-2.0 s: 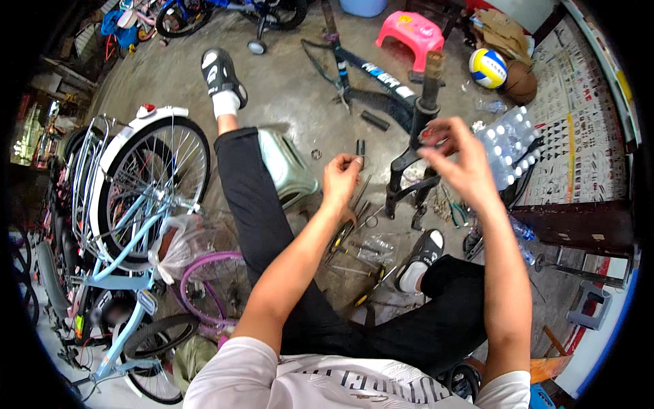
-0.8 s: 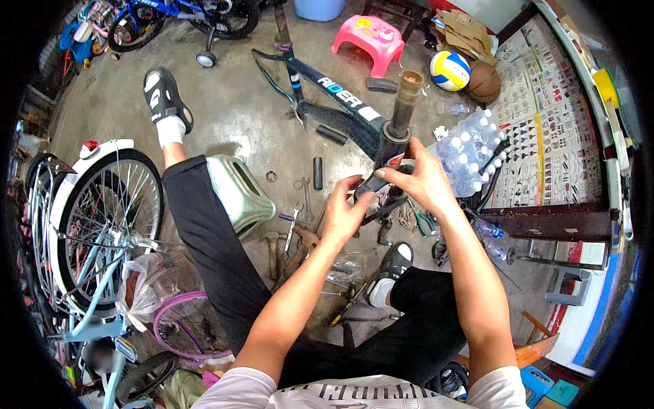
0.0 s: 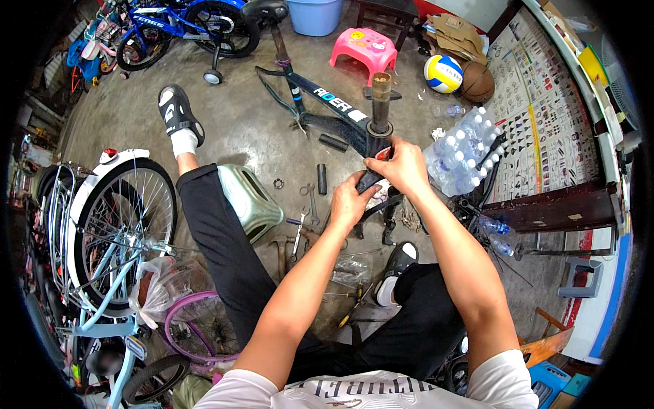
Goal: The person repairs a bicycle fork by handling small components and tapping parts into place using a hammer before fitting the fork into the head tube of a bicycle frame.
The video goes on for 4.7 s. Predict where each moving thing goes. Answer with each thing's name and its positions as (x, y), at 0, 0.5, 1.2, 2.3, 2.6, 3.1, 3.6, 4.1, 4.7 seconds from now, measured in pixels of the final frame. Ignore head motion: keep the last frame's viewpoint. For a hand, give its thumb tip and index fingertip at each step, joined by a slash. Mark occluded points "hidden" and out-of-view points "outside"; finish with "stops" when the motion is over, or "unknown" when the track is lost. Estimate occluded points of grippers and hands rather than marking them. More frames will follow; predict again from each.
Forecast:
dark RIDER bicycle frame: (335, 108) (335, 108) (331, 106) (328, 104) (325, 102) (325, 103) (327, 117) (330, 115) (316, 106)
black bicycle fork with rusty steerer: (372, 176) (371, 176) (372, 174) (369, 168) (366, 169) (364, 171) (352, 176) (357, 173) (354, 167)
left hand: (377, 189)/(363, 175) (379, 188)/(364, 174) (379, 189)/(365, 184) (386, 195)/(372, 175) (386, 195)/(375, 176) (383, 198)/(373, 179) (297, 244)/(294, 242) (311, 270)/(302, 267) (316, 269)/(305, 266)
right hand: (370, 163)/(384, 155) (369, 163)/(385, 150) (362, 154)/(374, 141) (360, 146)/(374, 126) (363, 147)/(373, 125) (360, 146)/(369, 125) (359, 136)/(367, 117) stops

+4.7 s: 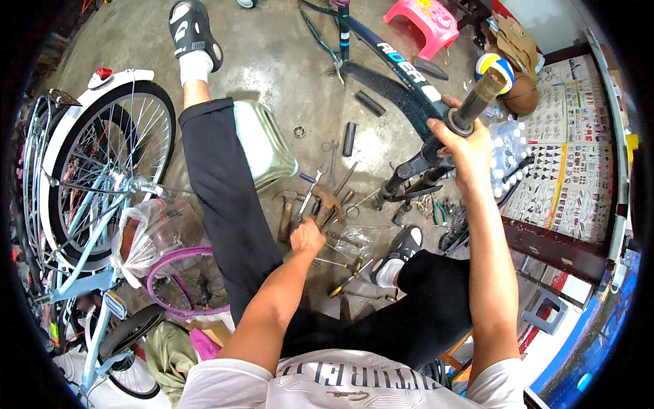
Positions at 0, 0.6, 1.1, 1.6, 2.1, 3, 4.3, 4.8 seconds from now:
dark RIDER bicycle frame: (396, 70) (405, 74) (403, 69) (404, 62) (408, 62) (404, 63) (399, 62) (413, 84)
large rusty claw hammer: (320, 212) (395, 79) outside (224, 2) outside outside outside (452, 57)
left hand: (322, 234)/(310, 227) (349, 140)/(330, 133) (415, 32)/(395, 8) unknown
right hand: (433, 125)/(445, 106) (428, 127)/(441, 106) (422, 119)/(434, 108) (424, 115)/(436, 102) (427, 114)/(439, 102) (429, 116)/(440, 105) (424, 111)/(434, 97) (423, 114)/(436, 104)

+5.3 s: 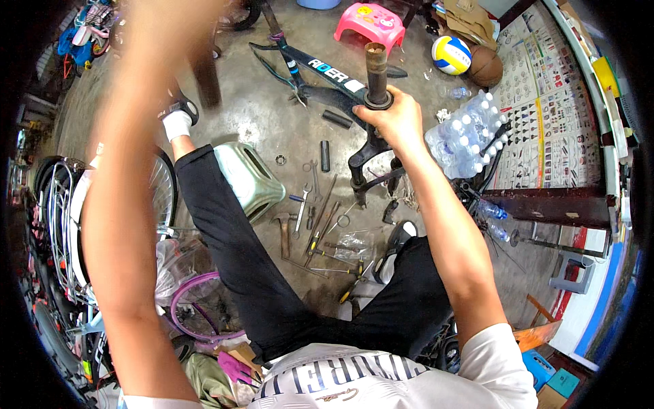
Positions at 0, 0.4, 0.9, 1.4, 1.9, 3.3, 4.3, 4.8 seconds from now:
large rusty claw hammer: (204, 74) (335, 62) outside (314, 55) outside (324, 252) (330, 258) (337, 270)
left hand: outside (308, 102)/(289, 88) unknown
right hand: (358, 111)/(373, 94) (357, 112)/(374, 96) (354, 111)/(371, 95) (357, 114)/(375, 97) (359, 117)/(376, 99) (381, 149)/(394, 121) (400, 135)/(395, 121) (384, 152)/(387, 118)

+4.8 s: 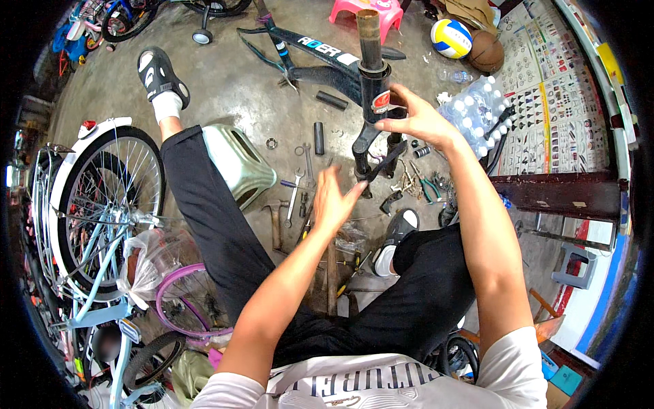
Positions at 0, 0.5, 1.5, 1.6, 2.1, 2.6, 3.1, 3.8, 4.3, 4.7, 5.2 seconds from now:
dark RIDER bicycle frame: (322, 56) (319, 45) (326, 50) (321, 50) (320, 54) (321, 54) (321, 55) (325, 50) (314, 35) (320, 33) (327, 50)
black bicycle fork with rusty steerer: (375, 131) (369, 115) (372, 115) (367, 116) (364, 119) (363, 121) (364, 120) (375, 119) (369, 122) stops
left hand: (361, 185)/(336, 167) (377, 143)/(371, 131) (323, 210)/(319, 203) (321, 204)/(316, 198) (311, 184)/(305, 178) (311, 186)/(304, 179) (318, 192)/(309, 185) (314, 198)/(309, 191) (370, 63)/(368, 40) (374, 66)/(377, 49) (281, 167)/(283, 169)
right hand: (381, 124)/(383, 90) (358, 92)/(383, 80) (389, 60)/(388, 49) (386, 58)/(382, 47) (410, 50)/(394, 35) (401, 50)/(392, 38) (378, 50)/(379, 45) (385, 105)/(404, 64) (364, 141)/(381, 108) (360, 135)/(378, 110) (358, 136)/(380, 103)

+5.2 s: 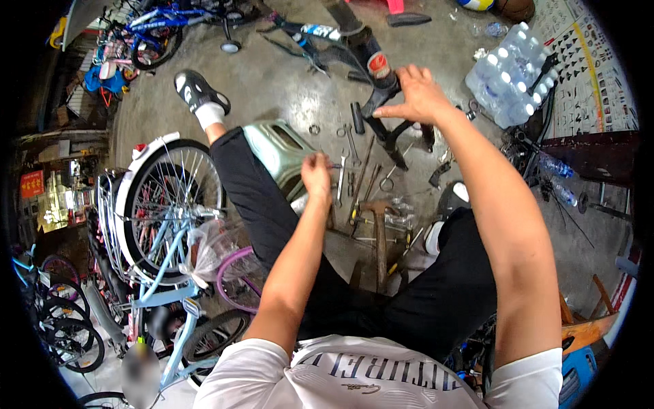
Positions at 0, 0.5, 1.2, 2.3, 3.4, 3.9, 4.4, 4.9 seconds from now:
dark RIDER bicycle frame: (322, 36) (322, 38) (317, 39) (310, 31) stops
black bicycle fork with rusty steerer: (384, 95) (385, 95) (382, 95) (376, 93) (374, 94) (370, 96) (374, 96) (375, 87)
smaller steel claw hammer with wooden handle: (323, 201) (323, 201) (325, 190) (407, 87) (419, 86) (377, 59) (394, 63) (399, 134)
left hand: (317, 153)/(321, 154) (358, 214)/(349, 221) (335, 193)/(339, 199) (387, 117)/(371, 83) (401, 113)/(382, 75) (379, 90)/(355, 59) (385, 94)/(364, 58) (385, 165)/(370, 124)
right hand: (376, 112)/(396, 73) (375, 112)/(399, 72) (377, 115)/(399, 77) (367, 99)/(383, 87) (362, 96)/(380, 78) (364, 93)/(383, 76) (365, 90)/(386, 74) (361, 90)/(381, 77)

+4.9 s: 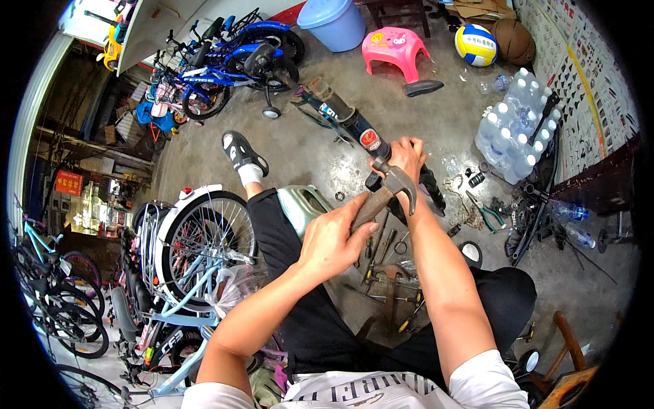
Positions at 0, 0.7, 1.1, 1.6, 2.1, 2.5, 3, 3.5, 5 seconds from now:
smaller steel claw hammer with wooden handle: (376, 201) (294, 178) (316, 190) (371, 182) (356, 154) (366, 166) (348, 155) (338, 148) (313, 157)
left hand: (373, 226)/(363, 194) (310, 192)/(300, 188) (327, 204)/(317, 197) (357, 209)/(369, 172) (354, 184)/(358, 147) (355, 194)/(362, 160) (340, 184)/(342, 150) (335, 176)/(326, 143) (306, 158)/(309, 167)
right hand: (372, 163)/(389, 151) (366, 160)/(379, 136) (367, 157)/(377, 135) (365, 158)/(375, 140) (362, 157)/(376, 143) (363, 158)/(374, 140) (360, 157)/(372, 138) (359, 156)/(373, 138) (366, 158)/(377, 141)

